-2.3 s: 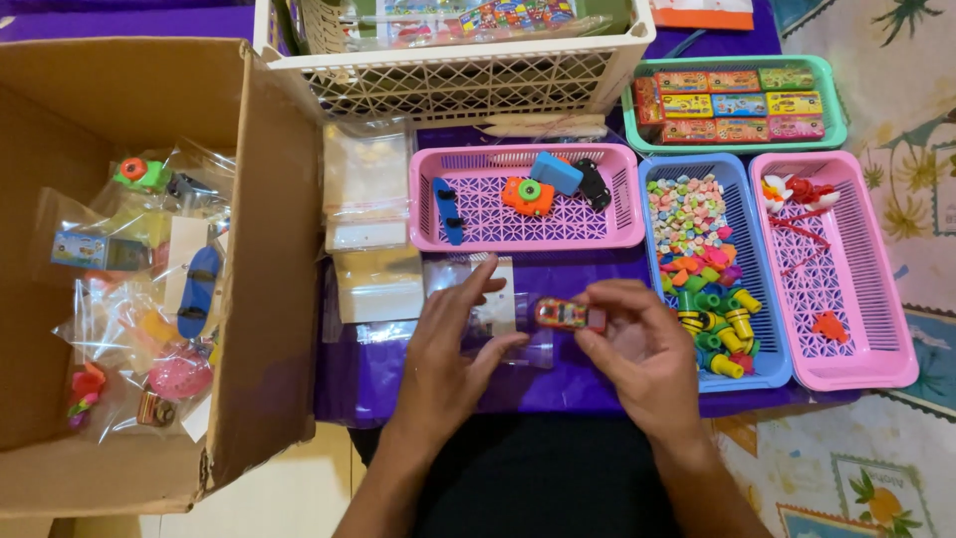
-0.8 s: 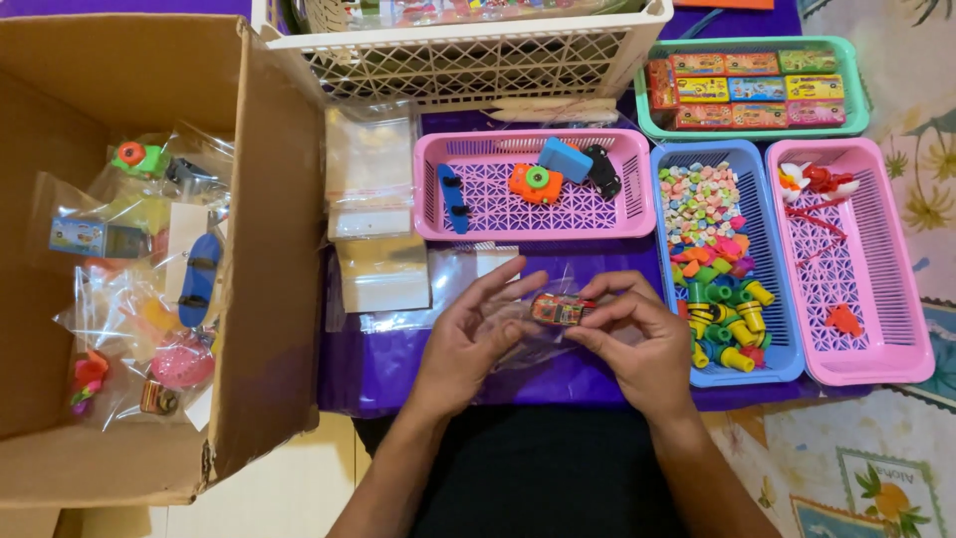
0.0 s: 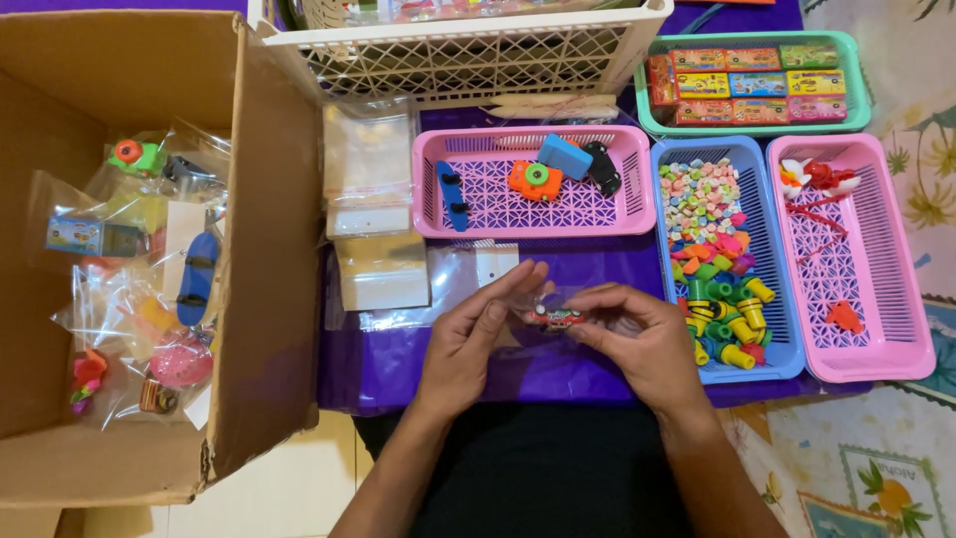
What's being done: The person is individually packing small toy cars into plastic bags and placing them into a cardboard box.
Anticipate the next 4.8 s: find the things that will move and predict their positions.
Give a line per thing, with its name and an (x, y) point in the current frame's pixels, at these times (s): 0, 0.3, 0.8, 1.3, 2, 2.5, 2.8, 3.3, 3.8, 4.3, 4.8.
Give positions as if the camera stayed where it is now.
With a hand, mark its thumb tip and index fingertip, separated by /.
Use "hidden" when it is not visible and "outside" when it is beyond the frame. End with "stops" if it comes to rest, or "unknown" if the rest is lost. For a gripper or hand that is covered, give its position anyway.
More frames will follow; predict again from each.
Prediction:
small red patterned toy car: (554, 317) (557, 300) (537, 320) (530, 304) (514, 310) (502, 306) (512, 316) (527, 315) (527, 322) (526, 324) (534, 330)
small clear plastic bag: (533, 323) (537, 316) (539, 314) (538, 313) (525, 305) (517, 310) (527, 311) (551, 310) (541, 311) (537, 312) (548, 325)
left hand: (507, 301)/(532, 260) (495, 299)/(504, 247) (494, 298)/(518, 265) (500, 306)/(520, 273) (463, 285)/(518, 266) (431, 285)/(515, 257) (438, 280)/(531, 259) (497, 319)/(516, 289) (508, 317)/(508, 285) (504, 298)/(508, 286) (511, 305)/(518, 300)
right hand: (569, 331)/(572, 302) (574, 318)/(582, 294) (558, 335)/(566, 319) (550, 320)/(561, 324) (577, 339)/(542, 307) (536, 352)/(533, 314) (544, 335)/(537, 322) (565, 341)/(623, 259) (563, 319)/(571, 322) (553, 328)/(559, 307) (556, 321)/(558, 316)

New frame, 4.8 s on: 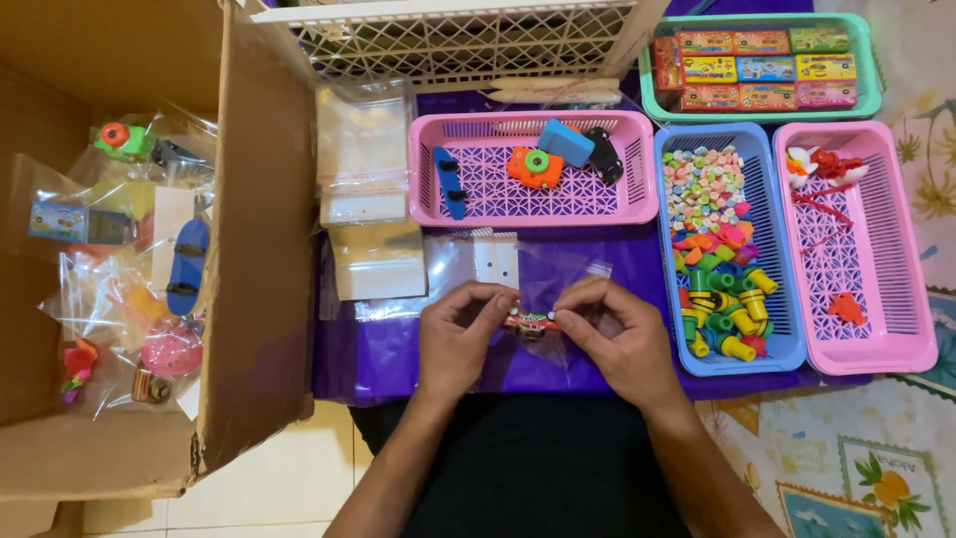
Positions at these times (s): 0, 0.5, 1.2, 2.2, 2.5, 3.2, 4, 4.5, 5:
small red patterned toy car: (532, 321) (551, 302) (534, 313) (520, 314) (530, 340) (535, 317) (530, 314) (525, 312) (520, 308)
small clear plastic bag: (547, 317) (565, 289) (555, 296) (550, 305) (553, 332) (555, 318) (553, 319) (550, 319) (545, 314)
left hand: (509, 296)/(516, 290) (535, 343)/(519, 271) (524, 317)/(508, 271) (514, 312)/(502, 250) (535, 341)/(521, 265) (559, 343)/(540, 269) (543, 340)/(549, 276) (545, 338)/(555, 288) (536, 327)/(552, 282)
right hand: (554, 312)/(556, 307) (588, 293)/(590, 288) (577, 304)/(570, 306) (598, 300)/(576, 298) (578, 331)/(566, 352) (536, 354)/(540, 326) (547, 324)/(555, 315) (560, 318)/(543, 312) (553, 325)/(544, 301)

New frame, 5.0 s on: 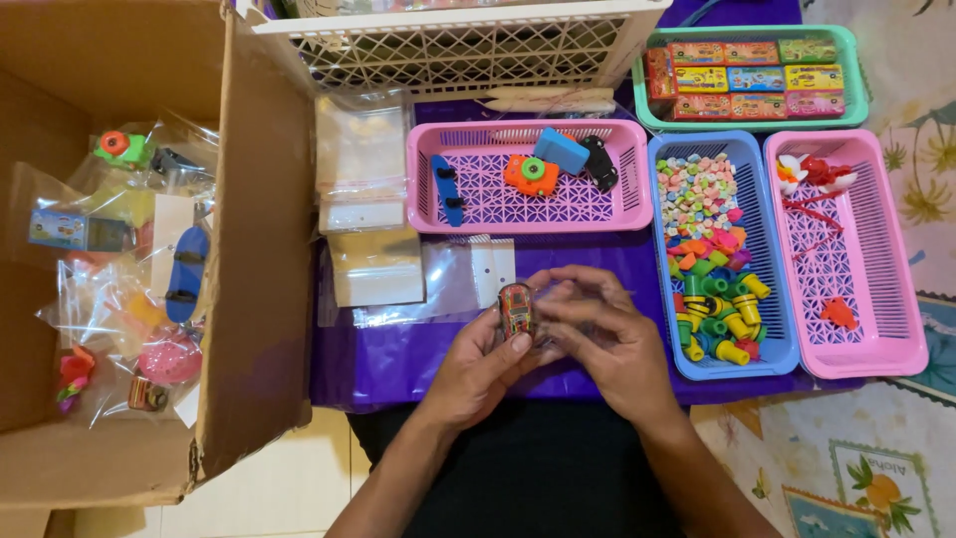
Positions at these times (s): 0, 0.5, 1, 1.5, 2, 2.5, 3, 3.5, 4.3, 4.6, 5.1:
small red patterned toy car: (517, 311) (504, 309) (507, 308) (513, 337) (525, 354) (539, 369) (551, 371) (547, 378) stops
small clear plastic bag: (542, 317) (534, 319) (526, 297) (514, 317) (522, 346) (539, 363) (551, 361) (551, 350) (547, 361) stops
left hand: (533, 330)/(548, 286) (523, 325)/(534, 277) (516, 323)/(498, 281) (494, 310)/(495, 297) (488, 320)/(497, 323) (507, 326)/(507, 339) (518, 343)/(516, 360) (519, 341)/(503, 354) (515, 353)/(537, 328) (509, 364)/(535, 329) (506, 360)/(532, 332)
right hand: (550, 328)/(541, 304) (557, 329)/(543, 313) (567, 316)/(572, 282) (556, 313)/(555, 315) (572, 315)/(569, 320) (579, 321)/(585, 332) (579, 331)/(587, 322) (580, 340)/(587, 333) (581, 345)/(567, 325) (579, 341)/(577, 311) (554, 362)/(551, 339)

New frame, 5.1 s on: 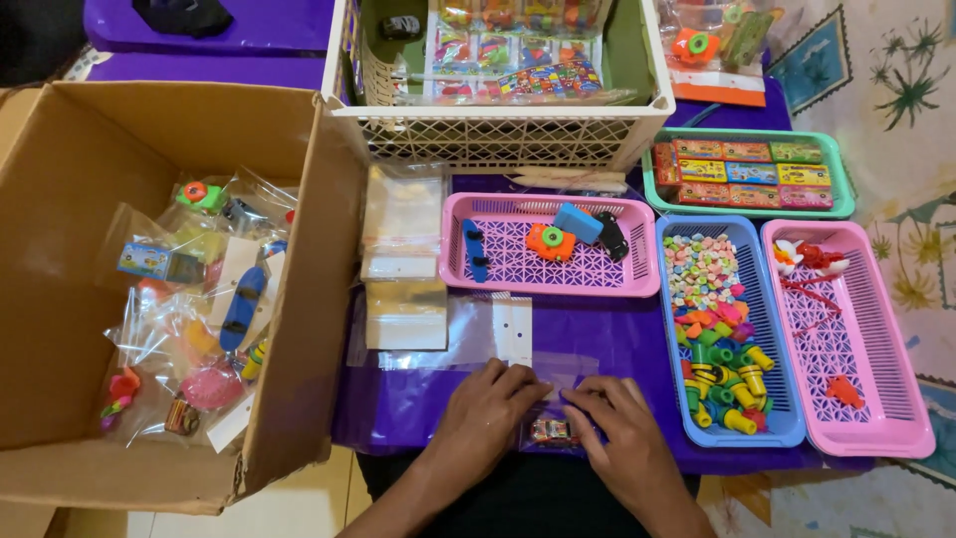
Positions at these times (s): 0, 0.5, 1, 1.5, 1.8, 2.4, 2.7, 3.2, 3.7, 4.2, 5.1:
thin clear adhesive backing strip: hidden hidden hidden hidden hidden hidden (544, 364) (603, 353) (568, 181) (584, 178) (638, 175)
left hand: (521, 407)/(547, 382) (526, 422)/(554, 388) (532, 428)/(554, 388) (527, 431)/(551, 394) (528, 435)/(548, 400) (534, 429)/(552, 395) (535, 434)/(555, 392) (528, 439)/(555, 389) (524, 450)/(553, 393) (527, 441)/(554, 390) (527, 442)/(557, 389)
right hand: (567, 412)/(565, 390) (569, 408)/(564, 385) (564, 390)/(560, 380) (539, 363)/(531, 361) (536, 358)/(539, 366) (535, 358)/(538, 357) (545, 353)/(546, 353) (631, 343)/(635, 342) (606, 158)/(605, 168) (615, 175)/(603, 170) (677, 170)/(674, 177)

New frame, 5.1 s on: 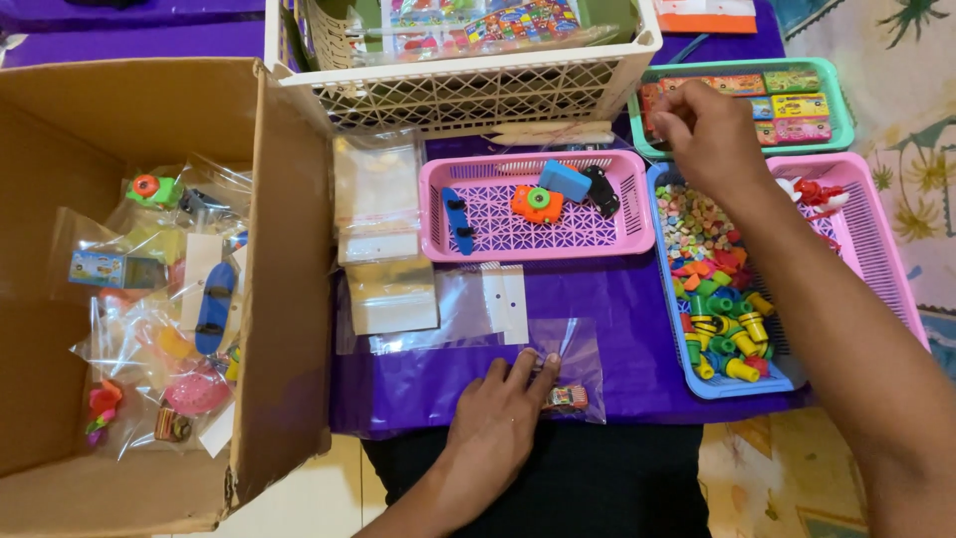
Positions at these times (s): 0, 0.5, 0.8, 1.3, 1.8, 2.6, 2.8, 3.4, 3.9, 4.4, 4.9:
left hand: (528, 413)/(554, 357) (529, 409)/(552, 359) (526, 412)/(553, 358) (529, 403)/(551, 353) (538, 357)/(543, 356) (536, 353)/(532, 329) (537, 354)/(529, 329) (539, 350)/(530, 332) (539, 347)/(543, 343) (525, 348)/(538, 341) (523, 357)/(536, 345)
right hand: (663, 115)/(660, 122) (706, 153)/(662, 129) (722, 164)/(709, 91) (600, 322)/(593, 298) (569, 344)/(572, 310) (569, 347)/(564, 313) (568, 346)/(564, 330) (576, 343)/(567, 336) (582, 343)/(570, 338) (586, 346)/(574, 337) (584, 356)/(573, 350)

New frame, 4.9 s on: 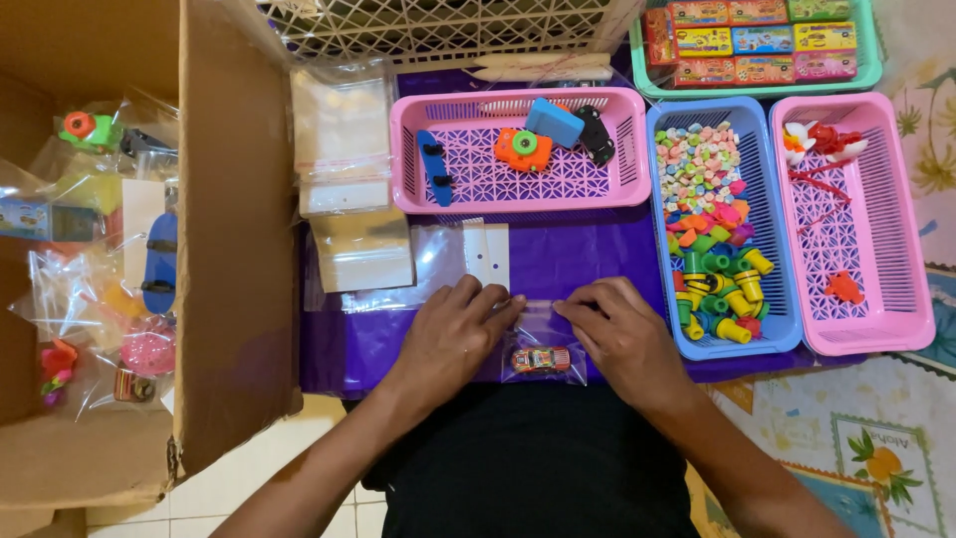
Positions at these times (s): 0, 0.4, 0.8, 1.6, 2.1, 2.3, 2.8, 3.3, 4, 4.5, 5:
left hand: (505, 319)/(519, 306) (506, 323)/(517, 309) (506, 326)/(514, 314) (505, 333)/(513, 315) (499, 339)/(513, 312) (497, 348)/(518, 303) (479, 359)/(510, 309) (479, 366)/(507, 314) (531, 340)/(506, 286) (543, 326)/(543, 321) (517, 321)/(519, 330)
right hand: (570, 318)/(559, 311) (570, 315)/(557, 308) (569, 319)/(558, 311) (567, 334)/(558, 320) (579, 353)/(560, 323) (590, 366)/(562, 312) (597, 374)/(571, 319) (612, 369)/(578, 319) (559, 324)/(576, 314) (539, 329)/(542, 314) (576, 318)/(564, 325)

